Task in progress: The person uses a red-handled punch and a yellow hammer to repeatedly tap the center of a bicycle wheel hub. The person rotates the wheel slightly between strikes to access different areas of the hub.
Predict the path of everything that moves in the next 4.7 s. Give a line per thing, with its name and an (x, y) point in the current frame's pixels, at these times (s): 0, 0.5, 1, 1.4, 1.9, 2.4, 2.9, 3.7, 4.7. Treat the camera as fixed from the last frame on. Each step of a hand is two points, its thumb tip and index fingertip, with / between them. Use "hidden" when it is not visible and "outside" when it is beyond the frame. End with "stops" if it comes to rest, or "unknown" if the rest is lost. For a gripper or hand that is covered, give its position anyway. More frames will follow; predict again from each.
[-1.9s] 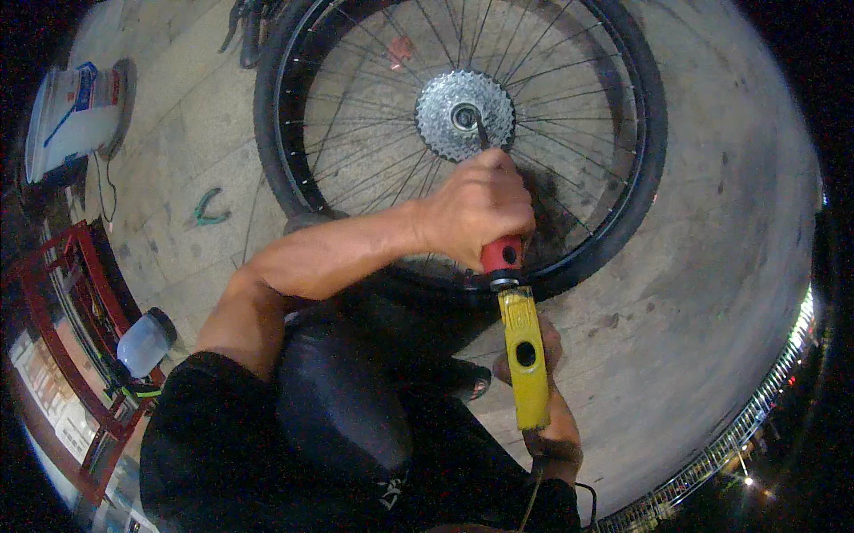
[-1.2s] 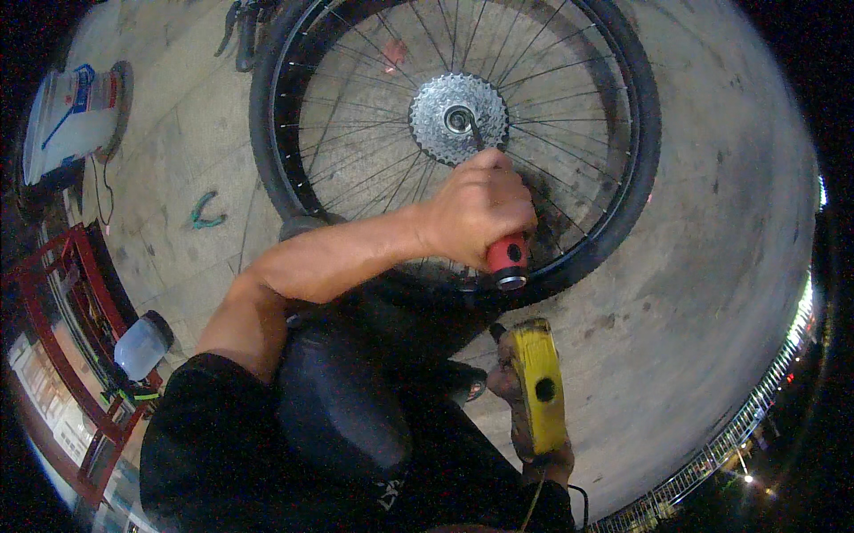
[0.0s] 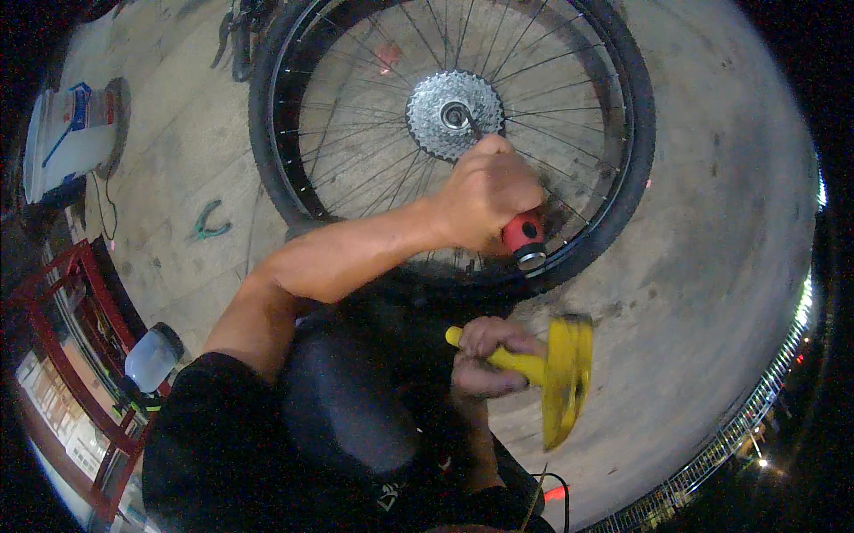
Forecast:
red-handled punch: (511, 209) (515, 210) (508, 214) (506, 212) (519, 202) (529, 209) (540, 192) (533, 207) (359, 64)
yellow hammer: (534, 369) (534, 330) (550, 337) (547, 332) (538, 331) (549, 341) (565, 314) (583, 317) (583, 318)
left hand: (517, 233)/(520, 210) (524, 234)/(537, 206) (507, 241)/(530, 221) (513, 231)/(529, 215) (517, 223)/(520, 203) (515, 231)/(552, 198) (534, 223)/(547, 190) (536, 222)/(548, 200) (396, 50)/(374, 47)
right hand: (508, 381)/(493, 330) (527, 349)/(497, 312) (558, 360)/(532, 311) (557, 355)/(526, 307) (535, 347)/(502, 318) (550, 342)/(515, 306) (579, 360)/(538, 310) (601, 339)/(569, 291) (610, 342)/(573, 292)

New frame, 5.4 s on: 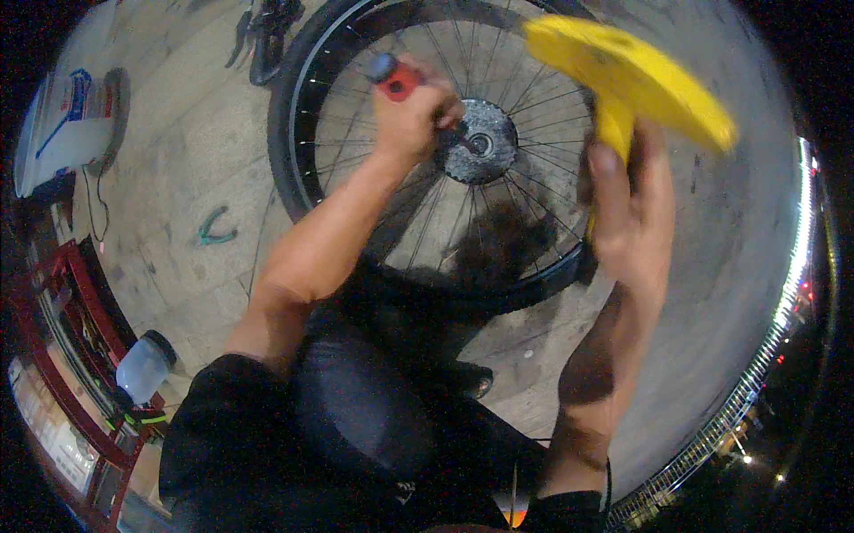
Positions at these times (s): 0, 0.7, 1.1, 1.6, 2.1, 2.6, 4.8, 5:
red-handled punch: (410, 92) (408, 88) (417, 90) (413, 97) (416, 104) (427, 113) (388, 127) (379, 129)
yellow hammer: (614, 127) (554, 25) (329, 5) (332, 6) (330, 16) (375, 6) (274, 63) (280, 74)
left hand: (450, 85)/(427, 80) (445, 84)/(429, 79) (447, 92)/(444, 95) (446, 93)/(437, 88) (448, 99)/(439, 90) (464, 109)/(452, 103) (422, 136)/(424, 99) (428, 142)/(426, 109)
right hand: (592, 146)/(607, 109) (592, 54)/outside (361, 4)/(363, 2) outside outside outside (307, 53)/(304, 36) (412, 75)/(397, 42)

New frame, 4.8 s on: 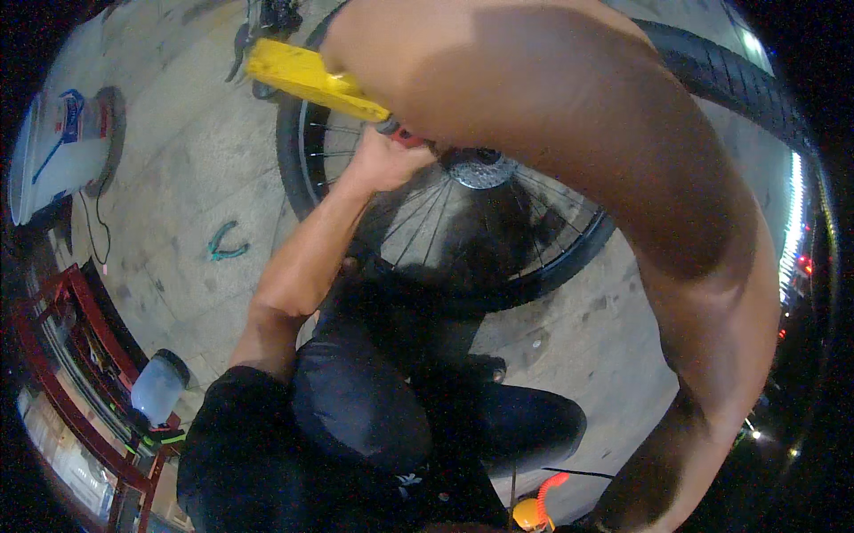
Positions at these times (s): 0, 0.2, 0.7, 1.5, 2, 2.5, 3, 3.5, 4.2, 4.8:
red-handled punch: (410, 137) (398, 138) hidden hidden hidden (429, 164) (393, 190) (442, 214) (423, 234) (431, 212)
yellow hammer: (320, 80) (330, 93) (316, 101) (294, 126) (274, 141) (554, 158) (578, 304) (555, 309) (542, 317) (538, 325)
left hand: (443, 146)/(443, 110) (445, 151)/(442, 119) (448, 150)/(443, 118) (458, 157)/(449, 128) (451, 170)/(440, 144) (444, 169)/(423, 143) (368, 189)/(360, 147) (342, 210)/(396, 225) (386, 254)/(406, 219) (397, 231)/(413, 199)
right hand: (359, 74)/(346, 53) (463, 103)/(441, 66) (548, 188)/(536, 142) (545, 235)/(542, 182) (546, 231)/(540, 173) (586, 208)/(580, 151) (582, 321)/(588, 298) (560, 323)/(563, 305) (555, 325)/(555, 304) (555, 328)/(553, 309)

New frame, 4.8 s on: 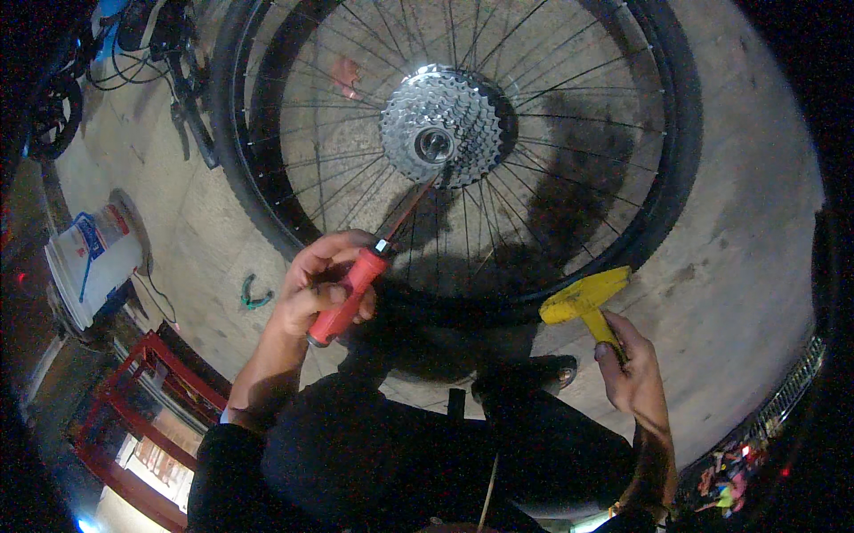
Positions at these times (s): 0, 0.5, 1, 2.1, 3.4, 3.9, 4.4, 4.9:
red-handled punch: (375, 259) (365, 239) (412, 289) hidden (461, 354) (461, 354) (461, 354) hidden
yellow hammer: (596, 322) (596, 326) (662, 297) (622, 321) stops
left hand: (337, 297)/(364, 237) (330, 277)/(356, 217) (383, 320)/(402, 281) (460, 358)/(485, 349) (449, 182)/(420, 117) (454, 183)/(411, 128) (443, 208)/(403, 156) (446, 184)/(411, 123)
right hand: (602, 348)/(601, 318) (604, 353)/(604, 320) (671, 284)/(674, 273) (445, 167)/(448, 104) (455, 162)/(464, 105) (460, 166)/(465, 108) (475, 183)/(480, 127) (471, 360)/(455, 343)

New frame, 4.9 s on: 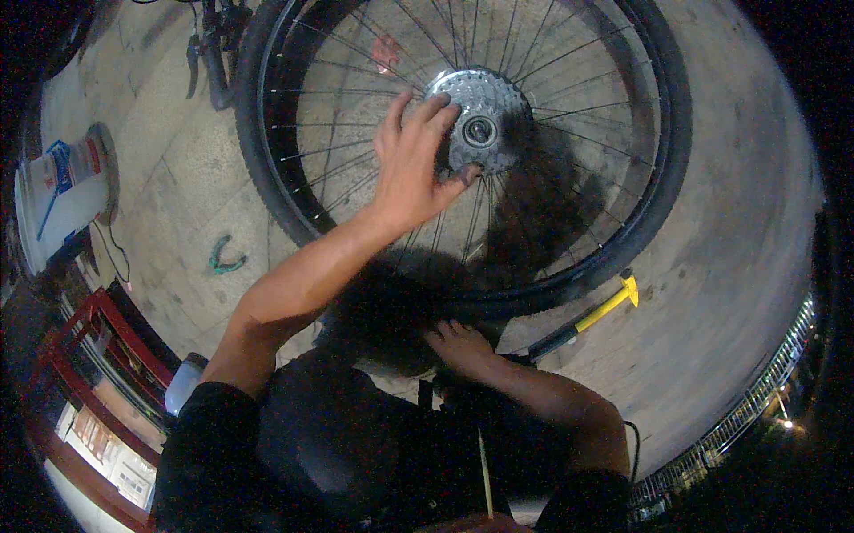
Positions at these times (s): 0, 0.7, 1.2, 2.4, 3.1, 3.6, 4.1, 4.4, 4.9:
red-handled punch: hidden hidden (481, 308) (391, 172) (391, 174) (396, 168) (396, 166) (389, 174) (409, 195)
yellow hammer: (599, 312) (599, 312) (599, 312) (599, 312) (598, 301) (692, 311) (697, 275) (650, 222) (589, 181)
left hand: (465, 171)/(453, 108) (465, 165)/(455, 109) (449, 212)/(450, 152) (340, 199)/(345, 161) (340, 200)/(347, 156) (383, 185)/(366, 182) (405, 177)/(383, 162) (392, 195)/(398, 169) (400, 173)/(446, 160)
right hand: (440, 352)/(426, 333) (423, 348)/(413, 319) (478, 304)/(460, 276) (455, 254)/(432, 224) (581, 310)/(591, 314) (669, 323)/(674, 323) (676, 308)/(683, 289) (629, 257)/(639, 233) (549, 213)/(566, 200)

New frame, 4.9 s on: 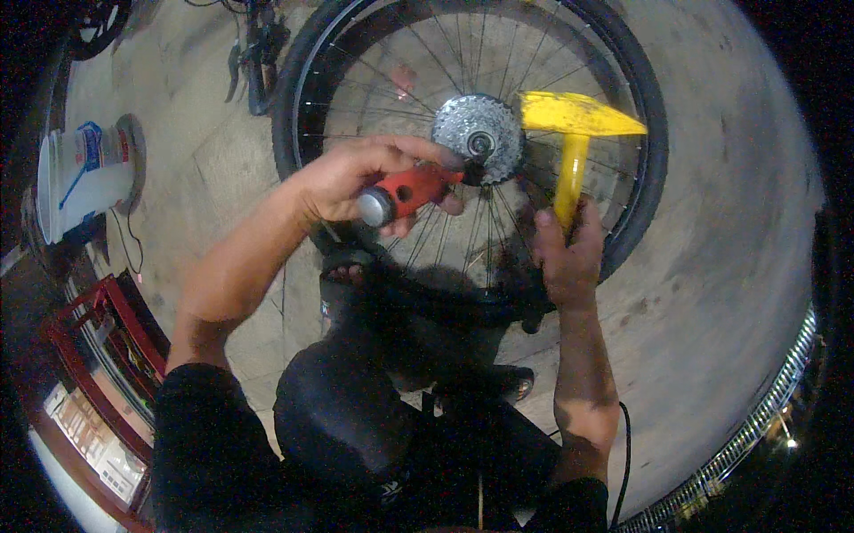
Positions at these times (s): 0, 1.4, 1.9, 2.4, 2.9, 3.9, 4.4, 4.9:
red-handled punch: (420, 185) (572, 217) (575, 201) (575, 183) (577, 164) (579, 160) (576, 150) (574, 135)
yellow hammer: (570, 183) (656, 225) (682, 236) (685, 235) (682, 247) (683, 253) (685, 237) (694, 219)
left hand: (415, 166)/(451, 163) (593, 248)/(617, 226) (598, 218)/(612, 207) (592, 196)/(604, 179) (600, 187)/(605, 162) (601, 179)/(603, 154) (606, 161)/(602, 144) (601, 147)/(601, 123)
right hand: (537, 212)/(553, 203) (614, 268)/(629, 227) (671, 266)/(663, 229) (668, 260)/(661, 232) (682, 268)/(660, 244) (665, 271)/(669, 251) (671, 259)/(674, 242) (676, 242)/(679, 222)

